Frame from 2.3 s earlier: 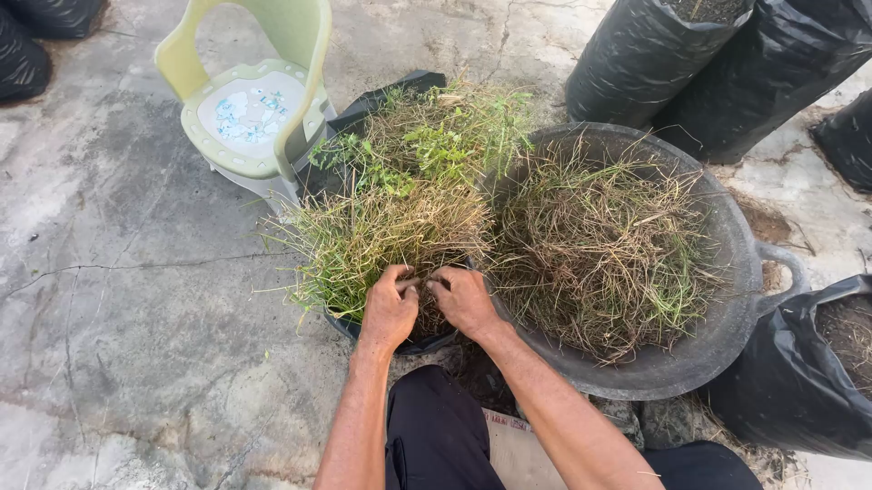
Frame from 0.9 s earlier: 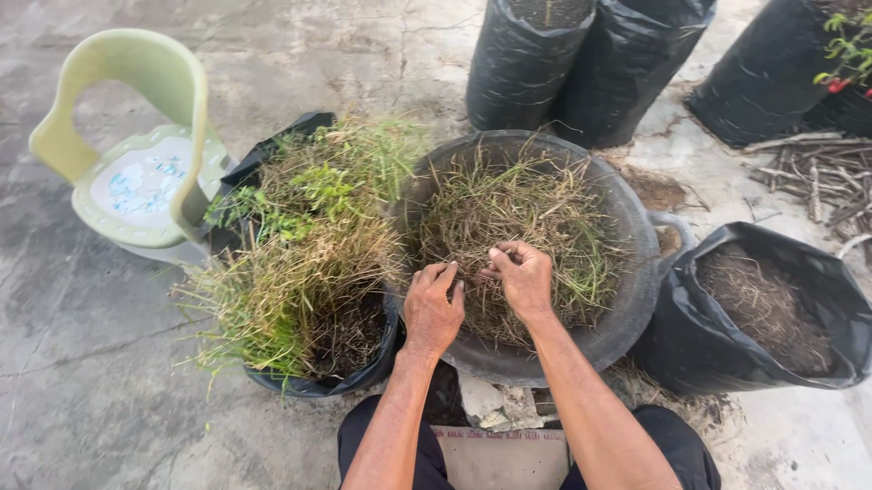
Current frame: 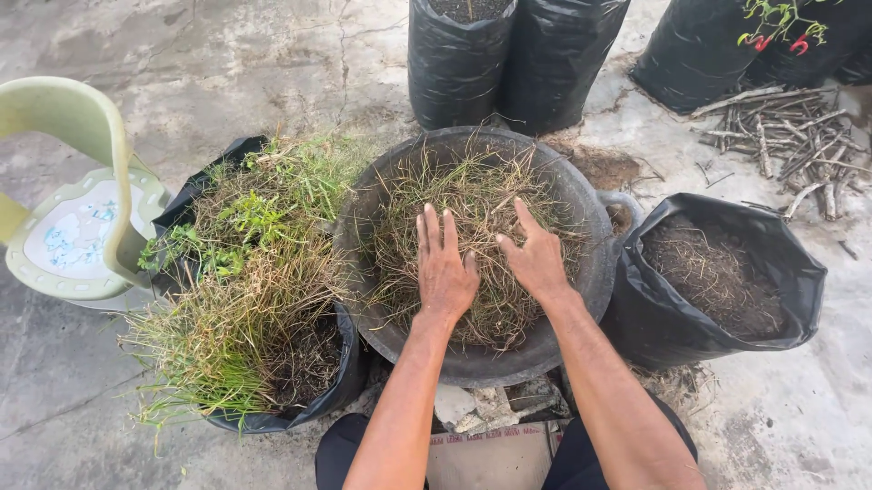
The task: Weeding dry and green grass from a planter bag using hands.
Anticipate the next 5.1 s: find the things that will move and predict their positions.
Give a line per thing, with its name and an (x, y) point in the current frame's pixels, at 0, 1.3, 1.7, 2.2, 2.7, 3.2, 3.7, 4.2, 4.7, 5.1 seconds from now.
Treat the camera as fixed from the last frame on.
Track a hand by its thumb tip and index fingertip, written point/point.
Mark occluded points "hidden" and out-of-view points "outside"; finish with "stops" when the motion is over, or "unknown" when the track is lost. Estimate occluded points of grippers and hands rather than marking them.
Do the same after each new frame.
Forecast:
left hand: (470, 254)/(442, 210) (315, 373)/(298, 352) (315, 374)/(297, 352) (291, 360)/(274, 345) (267, 353)/(260, 342) (268, 352)/(260, 342) (268, 355)/(261, 341) (253, 358)/(254, 341) (246, 361)/(246, 344) (246, 366)/(248, 342)
right hand: (503, 237)/(522, 201) (330, 343)/(348, 324) (340, 323)/(343, 295) (321, 324)/(329, 310) (305, 327)/(320, 325) (308, 319)/(308, 319) (309, 327)/(312, 321) (290, 343)/(277, 338) (285, 341)/(286, 329) (291, 348)/(282, 332)

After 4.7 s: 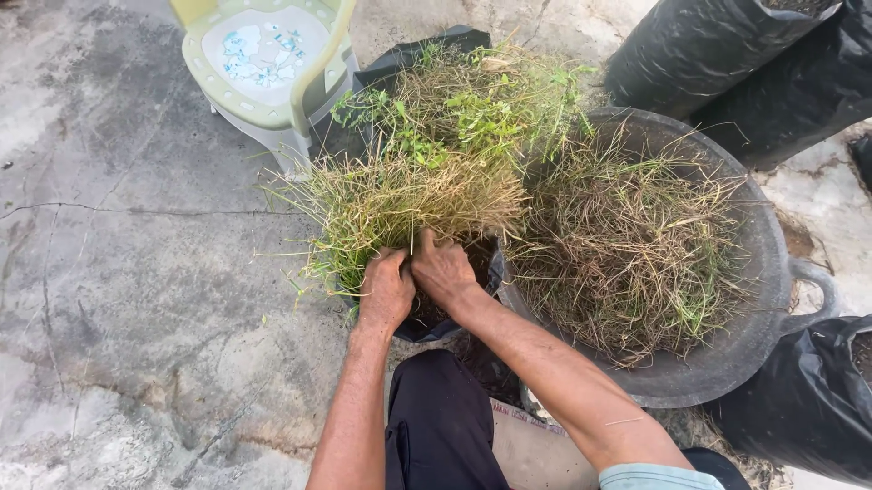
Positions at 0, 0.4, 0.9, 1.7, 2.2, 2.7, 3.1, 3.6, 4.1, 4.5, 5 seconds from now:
bunch of dry grass stalks: hidden hidden hidden hidden (444, 261) (451, 258) (456, 256) (464, 251) (500, 227) (575, 246) (696, 275)
left hand: (402, 268)/(407, 251) (398, 272)/(407, 250) (404, 281)/(414, 254) (408, 280)/(413, 254) (413, 282)/(412, 255) (440, 290)/(443, 249) (437, 277)/(437, 271) (437, 275)/(432, 249) (502, 271)/(469, 232) (546, 253)/(541, 238) (654, 278)/(658, 263)
right hand: (433, 264)/(436, 254) (429, 272)/(426, 253) (426, 272)/(431, 268) (428, 271)/(434, 271) (436, 283)/(442, 292) (450, 278)/(453, 275) (465, 271)/(465, 274) (472, 263)/(475, 258) (526, 234)/(520, 233) (618, 245)/(611, 246) (769, 290)/(762, 287)

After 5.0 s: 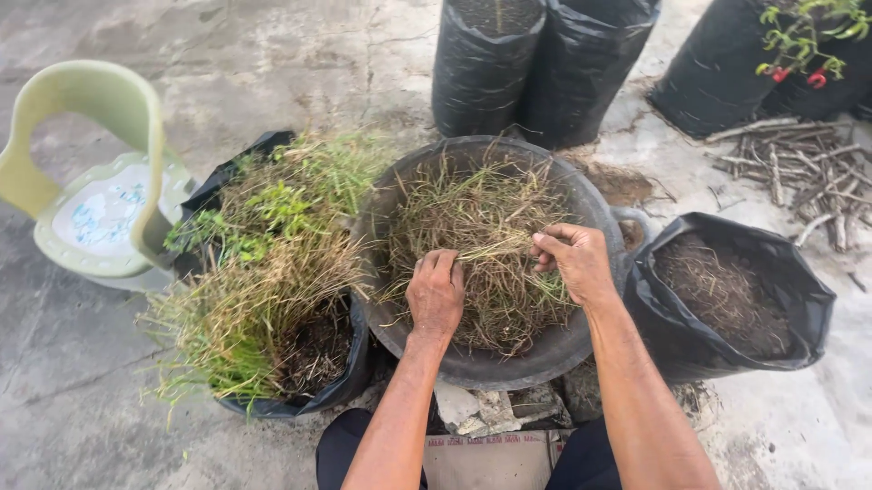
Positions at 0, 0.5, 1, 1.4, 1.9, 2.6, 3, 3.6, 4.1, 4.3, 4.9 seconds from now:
bunch of dry grass stalks: (493, 248) (511, 239) (499, 245) (499, 245) hidden hidden hidden hidden hidden hidden hidden
left hand: (456, 264)/(453, 252) (453, 260)/(447, 254) (450, 267)/(432, 242) (484, 291)/(471, 253) (471, 286)/(454, 286) (358, 313)/(350, 295) (279, 352)/(278, 333) (269, 361)/(265, 342) (273, 362)/(269, 341) (276, 362)/(269, 341) (281, 357)/(268, 336)
right hand: (538, 237)/(535, 237) (575, 231)/(572, 219) (540, 243)/(551, 241) (529, 266)/(544, 273) (505, 264)/(523, 268) (402, 299)/(399, 278) (316, 340)/(317, 336) (288, 339)/(295, 335) (290, 335)/(294, 332) (305, 336)/(304, 338) (309, 325)/(318, 332)

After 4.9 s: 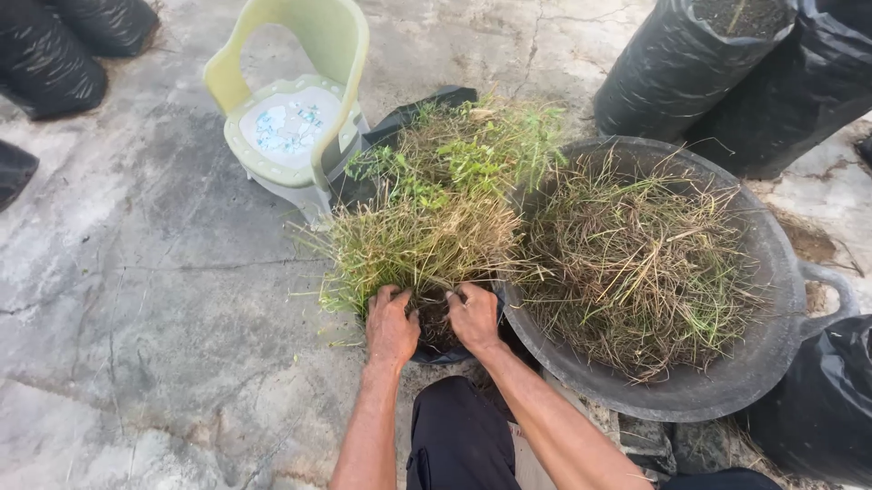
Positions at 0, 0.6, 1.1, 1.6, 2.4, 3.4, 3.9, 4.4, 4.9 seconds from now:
bunch of green and dry grass: (444, 283) (450, 290) (461, 298) (460, 297) (464, 295) (486, 287) (549, 289) (580, 295) (598, 298)
left hand: (415, 315)/(407, 291) (445, 313)/(435, 294) (451, 313)/(448, 298) (450, 311)/(446, 302) (454, 314)/(449, 300) (492, 293)/(509, 306) (542, 288)/(551, 288) (589, 296)/(600, 298) (604, 301)/(616, 304)
right hand: (449, 293)/(454, 302) (465, 297)/(464, 305) (474, 308)/(474, 316) (469, 306)/(465, 307) (472, 313)/(475, 313) (515, 299)/(523, 306) (594, 299)/(603, 304) (624, 322)/(626, 321) (661, 320)/(662, 318)

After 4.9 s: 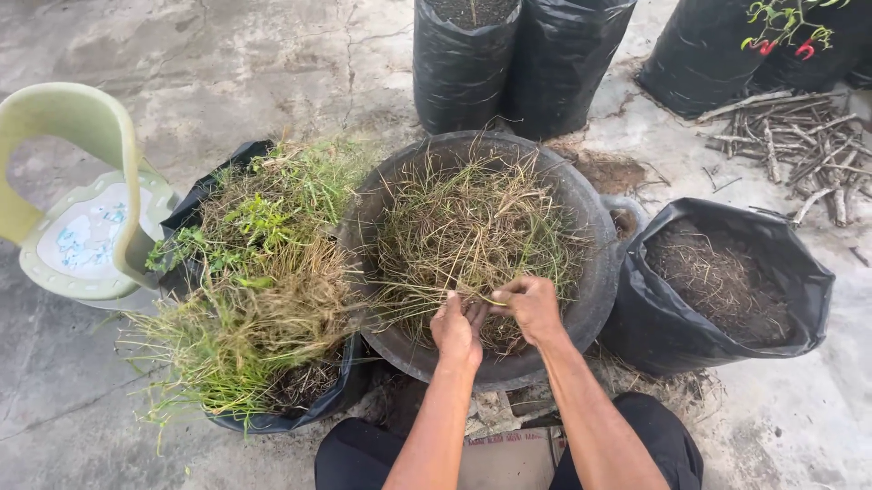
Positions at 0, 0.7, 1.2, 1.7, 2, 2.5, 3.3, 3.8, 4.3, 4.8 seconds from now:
bunch of green and dry grass: (443, 294) (501, 249) (500, 224) (468, 205) (475, 229) hidden hidden hidden hidden hidden
thin dry grass strand: hidden hidden hidden hidden hidden hidden (375, 331) (468, 272) (480, 215) hidden
left hand: (450, 294)/(464, 292) (504, 250)/(517, 249) (502, 212)/(520, 210) (467, 193)/(480, 191) (473, 225)/(486, 226) (509, 324)/(508, 298) (374, 337)/(373, 334) (438, 289)/(446, 293) (411, 218)/(416, 217) (422, 255)/(430, 263)
right hand: (496, 293)/(497, 291) (585, 218)/(587, 217) (575, 225)/(567, 215) (503, 264)/(514, 222) (529, 261)/(526, 236) (479, 274)/(476, 258) (384, 331)/(388, 334) (497, 258)/(505, 272) (550, 216)/(550, 213) (488, 229)/(491, 191)

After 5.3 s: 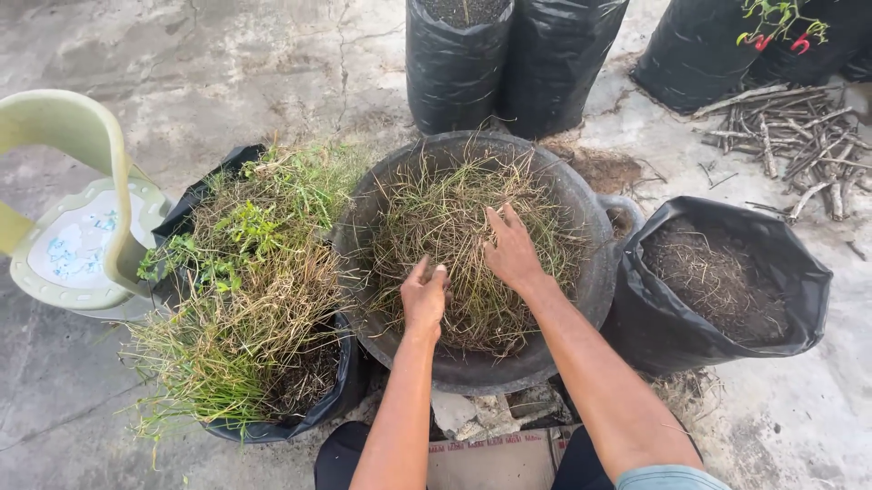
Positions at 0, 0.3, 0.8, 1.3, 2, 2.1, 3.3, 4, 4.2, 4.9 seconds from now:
left hand: (442, 267)/(427, 256) (469, 278)/(430, 232) (468, 309)/(452, 279) (423, 334)/(392, 284) (335, 357)/(316, 329) (327, 359)/(305, 331) (279, 382)/(275, 361) stops
right hand: (487, 245)/(491, 206) (492, 244)/(521, 203) (485, 298)/(512, 250) (435, 303)/(449, 251) (358, 329)/(354, 299) (350, 335)/(343, 307) (319, 352)/(313, 342) (316, 349)/(321, 350) (320, 349)/(323, 350) (315, 342)/(319, 351)

